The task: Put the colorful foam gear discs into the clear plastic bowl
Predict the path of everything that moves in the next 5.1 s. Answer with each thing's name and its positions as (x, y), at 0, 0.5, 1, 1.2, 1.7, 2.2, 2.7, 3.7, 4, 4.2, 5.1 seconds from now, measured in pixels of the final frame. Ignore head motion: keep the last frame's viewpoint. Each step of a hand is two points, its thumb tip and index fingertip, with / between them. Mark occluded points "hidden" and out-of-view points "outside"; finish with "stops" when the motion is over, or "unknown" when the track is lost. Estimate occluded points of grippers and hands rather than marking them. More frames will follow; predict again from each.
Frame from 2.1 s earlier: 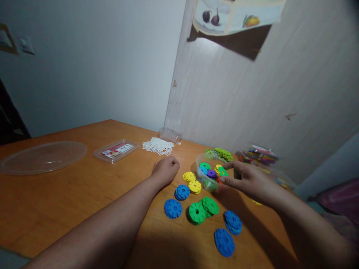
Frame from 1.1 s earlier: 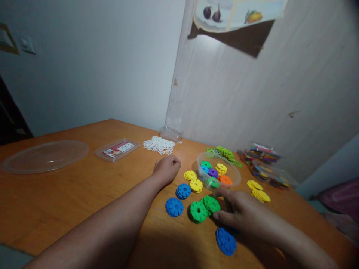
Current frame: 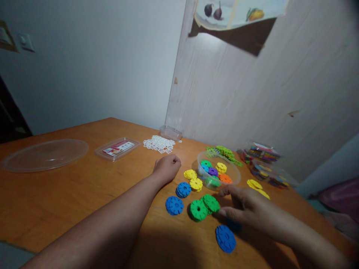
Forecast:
green gear disc: (211, 203) (211, 202) (225, 172) (214, 180) (214, 180) (214, 180) hidden hidden hidden hidden hidden
green gear disc: hidden hidden (210, 202) (210, 202) (210, 202) (215, 199) (214, 179) (214, 179) hidden hidden hidden
green gear disc: hidden hidden hidden hidden hidden hidden (209, 204) (220, 191) (221, 174) (213, 179) (213, 179)
right hand: (223, 211)/(220, 201) (217, 215)/(213, 205) (224, 180)/(224, 172) (223, 179)/(223, 172) (217, 216)/(212, 200) (219, 208)/(215, 198) (223, 179)/(225, 172) (223, 200)/(219, 189) (223, 179)/(224, 171) (222, 186)/(222, 182) (203, 218)/(201, 210)

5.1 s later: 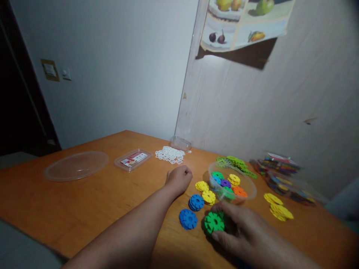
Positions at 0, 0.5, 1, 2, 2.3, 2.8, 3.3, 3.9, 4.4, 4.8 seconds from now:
green gear disc: (214, 222) (230, 190) (230, 190) hidden hidden hidden hidden hidden hidden hidden
green gear disc: hidden (213, 224) (213, 225) (236, 187) (230, 191) (230, 191) hidden hidden hidden hidden
green gear disc: hidden hidden hidden (213, 225) (213, 225) (214, 225) (228, 200) (229, 190) stops
right hand: (220, 234)/(216, 225) (234, 188)/(235, 181) (225, 232)/(222, 223) (234, 194)/(233, 185) (238, 187)/(240, 184) (223, 241)/(218, 226) (230, 209)/(226, 198) (241, 184)/(239, 182) (239, 185)/(236, 184) (239, 185)/(236, 186)

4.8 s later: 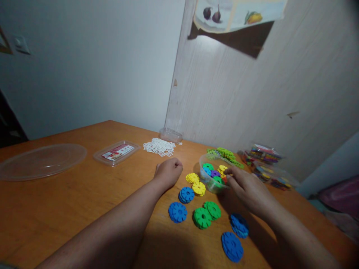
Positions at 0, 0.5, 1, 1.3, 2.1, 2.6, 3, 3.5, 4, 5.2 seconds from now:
green gear disc: (212, 209) (212, 209) (211, 209) (219, 204) (219, 180) stops
blue gear disc: (240, 224) (240, 224) (240, 224) (240, 224) (240, 224) (238, 222) (251, 206) (211, 170) (209, 171) hidden
blue gear disc: hidden hidden hidden hidden hidden hidden (240, 224) (240, 224) (240, 224) (212, 170)
left hand: (179, 168)/(181, 170) (179, 168)/(181, 169) (179, 168)/(181, 169) (179, 168)/(181, 169) (179, 168)/(181, 170) (178, 168)/(180, 169) (178, 168)/(180, 170) (178, 168)/(180, 170) (178, 168)/(180, 169) (184, 170)/(189, 168)
right hand: (229, 176)/(225, 177) (227, 211)/(228, 214) (220, 221)/(219, 216) (225, 214)/(222, 205) (244, 185)/(248, 190) (244, 233)/(238, 223) (250, 214)/(246, 209) (213, 174)/(213, 167) (228, 182)/(232, 185) (215, 174)/(213, 168)

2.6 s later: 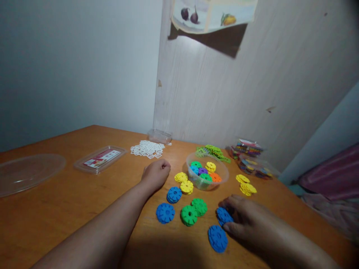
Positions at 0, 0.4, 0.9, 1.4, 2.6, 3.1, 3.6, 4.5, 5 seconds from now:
blue gear disc: (224, 215) (232, 199) (198, 168) (194, 170) hidden hidden hidden hidden hidden
blue gear disc: hidden (224, 217) (224, 217) (224, 217) (198, 168) (196, 169) hidden hidden hidden
blue gear disc: hidden hidden hidden hidden (223, 218) (223, 218) (222, 216) (195, 170) (195, 170)
left hand: (167, 169)/(169, 170) (166, 169)/(168, 171) (167, 169)/(169, 171) (167, 170)/(169, 170) (172, 171)/(178, 168) (180, 170)/(186, 164) (181, 171)/(186, 163) (180, 174)/(187, 164) (181, 174)/(186, 163)
right hand: (229, 225)/(224, 216) (232, 206)/(230, 203) (200, 172)/(200, 165) (212, 178)/(216, 181) (201, 172)/(200, 166) (227, 192)/(229, 196) (231, 227)/(222, 217) (213, 173)/(214, 174) (232, 229)/(225, 221)

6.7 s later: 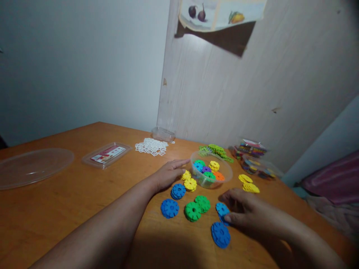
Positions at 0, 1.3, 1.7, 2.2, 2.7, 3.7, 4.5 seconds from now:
light blue gear disc: (222, 210) (198, 165) (198, 165) (198, 165) (198, 165) hidden hidden
blue gear disc: hidden (222, 213) (222, 213) (223, 212) (217, 174) (197, 165) (197, 165)
right hand: (229, 217)/(224, 207) (204, 158)/(207, 160) (228, 193)/(230, 194) (227, 220)/(227, 212) (222, 170)/(227, 178) (222, 199)/(227, 203) (214, 202)/(218, 199)

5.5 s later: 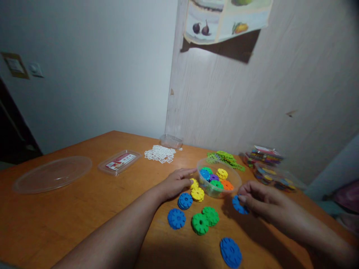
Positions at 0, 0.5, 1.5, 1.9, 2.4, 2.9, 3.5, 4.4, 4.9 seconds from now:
clear plastic bowl: (219, 178) (219, 178) (219, 178) (219, 178) (219, 178) (218, 176) (224, 179) stops
blue gear disc: (241, 204) (234, 196) (219, 182) stops

